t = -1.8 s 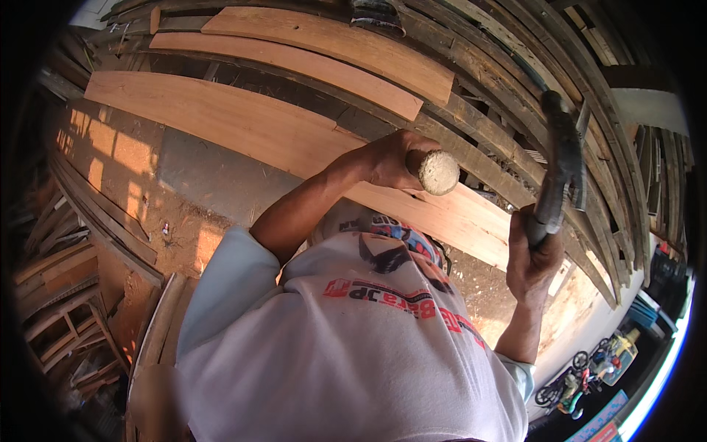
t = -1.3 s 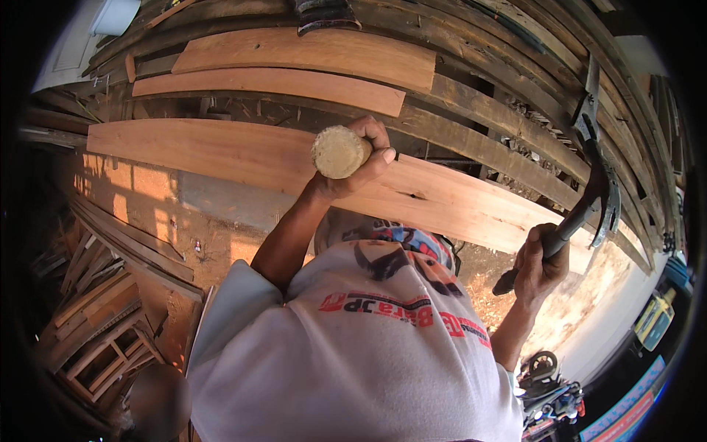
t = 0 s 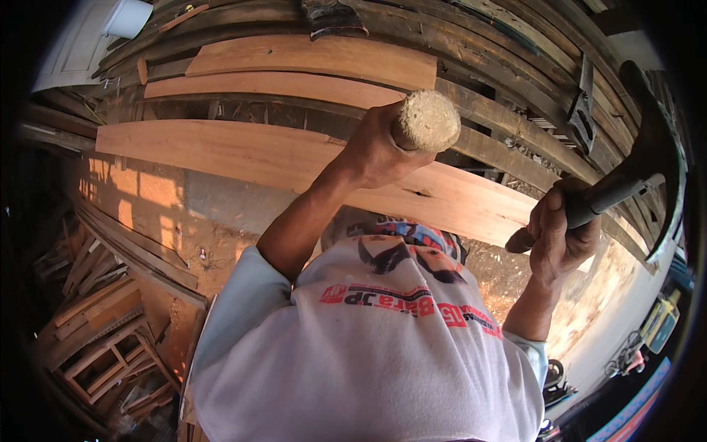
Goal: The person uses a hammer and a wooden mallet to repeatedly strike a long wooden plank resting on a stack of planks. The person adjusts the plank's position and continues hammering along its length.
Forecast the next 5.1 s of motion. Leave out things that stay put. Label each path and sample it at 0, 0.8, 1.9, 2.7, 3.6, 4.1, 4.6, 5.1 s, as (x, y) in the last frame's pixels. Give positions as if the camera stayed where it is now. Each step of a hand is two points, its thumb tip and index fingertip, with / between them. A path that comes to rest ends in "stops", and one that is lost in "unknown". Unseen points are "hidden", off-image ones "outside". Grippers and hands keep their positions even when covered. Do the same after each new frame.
black-handled claw hammer: (613, 190) (635, 185) (489, 174) (483, 193) (503, 50) (514, 67) stops
wooden-handled chisel: (411, 130) (419, 144) (410, 156) (423, 175) (306, 144) (295, 139) (403, 174) (466, 201)
left hand: (433, 148)/(430, 133) (433, 165)/(435, 130) (428, 180)/(431, 146) (430, 174)/(415, 167) (316, 135)/(305, 140) (335, 135)/(323, 137) (429, 184)/(414, 176) (495, 224)/(481, 206)
right hand: (550, 198)/(555, 185) (569, 193)/(573, 182) (495, 205)/(504, 197) (473, 206)/(481, 212) (478, 65)/(488, 52) (366, 175)/(378, 135) (404, 205)/(433, 171) (428, 205)/(463, 167)

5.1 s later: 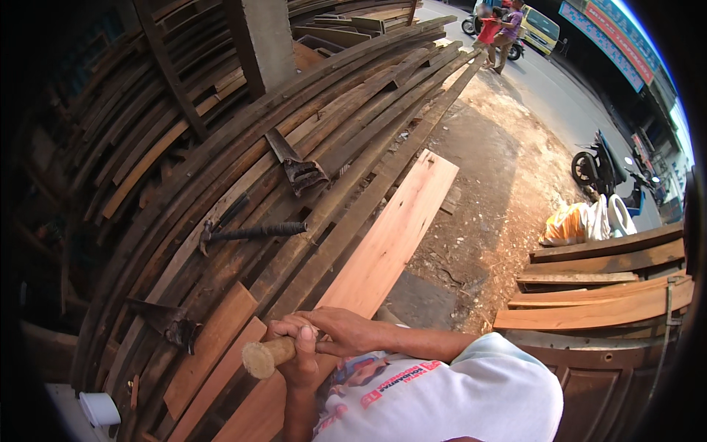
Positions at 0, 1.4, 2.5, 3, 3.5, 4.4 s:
wooden-handled chisel: (287, 346) (383, 290) (389, 285) (402, 249) (397, 254) (411, 281)
long notched wooden plank: (342, 304) (305, 344) (298, 367) (317, 358) (323, 375) (348, 381)
left hand: (312, 329)/(301, 332) (256, 404)/(251, 399) (265, 421)/(236, 406) (280, 419)/(255, 411) (242, 416)/(245, 422) (247, 434)/outside
right hand: (313, 352)/(294, 318) (368, 299)/(377, 305) (374, 283)/(378, 283) (379, 245)/(387, 236) (372, 253)/(385, 248) (396, 278)/(403, 287)

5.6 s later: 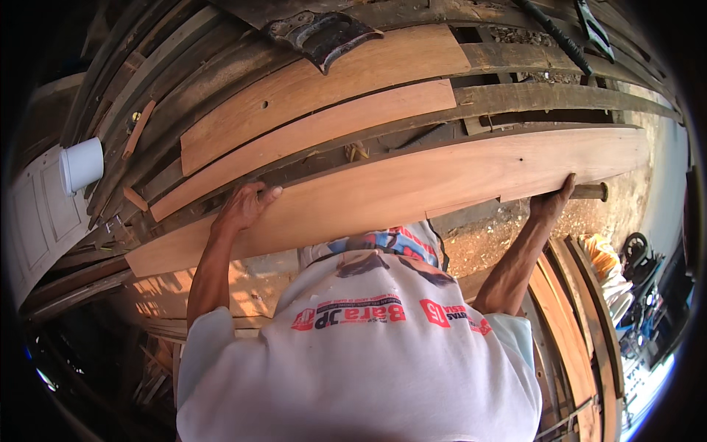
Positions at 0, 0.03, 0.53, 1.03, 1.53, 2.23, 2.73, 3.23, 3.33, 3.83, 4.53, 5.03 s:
black-handled claw hammer: (544, 22) (544, 22) (544, 22) (544, 22) outside (543, 225) (504, 276) (511, 289) (508, 290) (492, 289) (495, 286) (519, 304)
wooden-handled chisel: (569, 192) (570, 191) (572, 207) (343, 176) (233, 247) (325, 174) (498, 178) (560, 198) (561, 196) (558, 186) (580, 204) (570, 227)
long notched wooden plank: (409, 188) (409, 188) (407, 167) (407, 155) stops
left hand: (280, 197)/(262, 194) (281, 194)/(263, 192) (286, 190)/(270, 177) (324, 164)/(344, 155) (179, 254)/(202, 242) (224, 144)/(275, 125) (521, 199)/(528, 155) (575, 219)/(575, 203) (573, 220)/(574, 205) (584, 205)/(579, 182) (587, 240)/(594, 217) (570, 268)/(590, 230)
right hand: (575, 176)/(562, 162) (575, 175)/(562, 162) (565, 190)/(556, 192) (439, 140)/(455, 110) (535, 19)/(545, 21) (505, 218)/(502, 224) (475, 264)/(471, 266) (480, 272)/(475, 274) (477, 273)/(472, 275) (466, 273)/(459, 275) (470, 274)/(462, 277) (492, 292)/(488, 292)

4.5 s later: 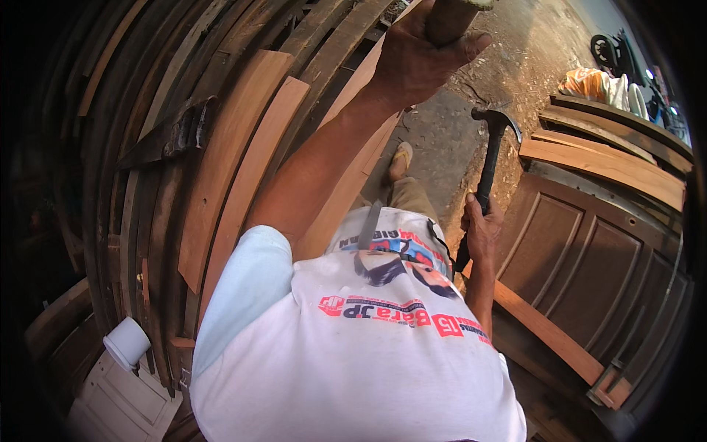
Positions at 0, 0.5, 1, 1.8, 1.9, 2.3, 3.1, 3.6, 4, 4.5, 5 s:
black-handled claw hammer: (487, 177) (510, 161) (609, 217) (596, 175) (594, 171) (589, 171) (661, 275) (629, 208) (552, 160) (567, 201) (546, 206)
wooden-handled chisel: (440, 31) (458, 54) (513, 120) (508, 114) (508, 103) (504, 100) (502, 100) (499, 98) (476, 93) (474, 106) (470, 100)
left hand: (481, 42)/(466, 24) (500, 78)/(476, 35) (528, 130)/(514, 102) (523, 129)/(509, 93) (526, 117)/(510, 83) (525, 109)/(507, 77) (519, 111)/(501, 80) (517, 109)/(499, 79) (496, 109)/(483, 77) (491, 120)/(483, 95) (486, 114)/(480, 94)
right hand: (470, 194)/(469, 204) (492, 185)/(492, 190) (572, 217)/(571, 215) (572, 193)/(567, 189) (569, 191)/(565, 184) (572, 193)/(567, 182) (632, 226)/(628, 232) (602, 201)/(602, 206) (538, 194)/(551, 198) (533, 208)/(537, 224) (517, 215)/(521, 229)

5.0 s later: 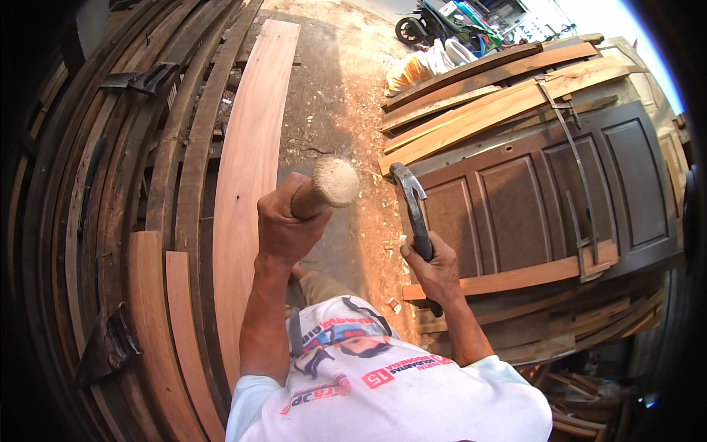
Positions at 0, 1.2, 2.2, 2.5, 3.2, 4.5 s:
black-handled claw hammer: (419, 230) (423, 231) (551, 227) (454, 211) (433, 214) (480, 197)
wooden-handled chisel: (309, 199) (349, 211) (344, 207) (341, 195) (331, 202) (328, 212)
left hand: (328, 200)/(314, 189) (363, 208)/(338, 202) (356, 207)/(337, 195) (352, 194)/(333, 182) (345, 202)/(324, 195) (343, 215)/(321, 204)
right hand: (403, 249)/(414, 254) (405, 245)/(416, 251) (499, 215)/(497, 224) (423, 226)/(431, 230) (413, 227)/(422, 231) (446, 216)/(454, 225)

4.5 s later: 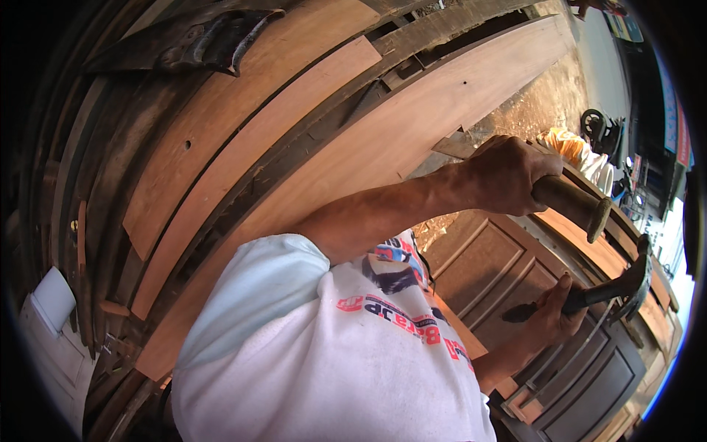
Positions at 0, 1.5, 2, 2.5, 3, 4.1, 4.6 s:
black-handled claw hammer: (597, 294) (569, 287) (568, 292) (561, 288) (557, 282) (599, 359) (596, 362)
wooden-handled chisel: (541, 190) (539, 204) (538, 207) (540, 202) (536, 208) stops
left hand: (545, 204)/(546, 181) (541, 213)/(541, 194) (537, 216)/(541, 197) (538, 212)/(541, 192) (539, 217)/(537, 197) (530, 220)/(531, 199) (531, 217)/(533, 197)
right hand: (573, 279)/(565, 288) (548, 277)/(543, 286) (560, 289)/(551, 301) (543, 275)/(536, 287) (535, 270)/(532, 282) (595, 317)/(588, 319) (589, 311)/(576, 320)

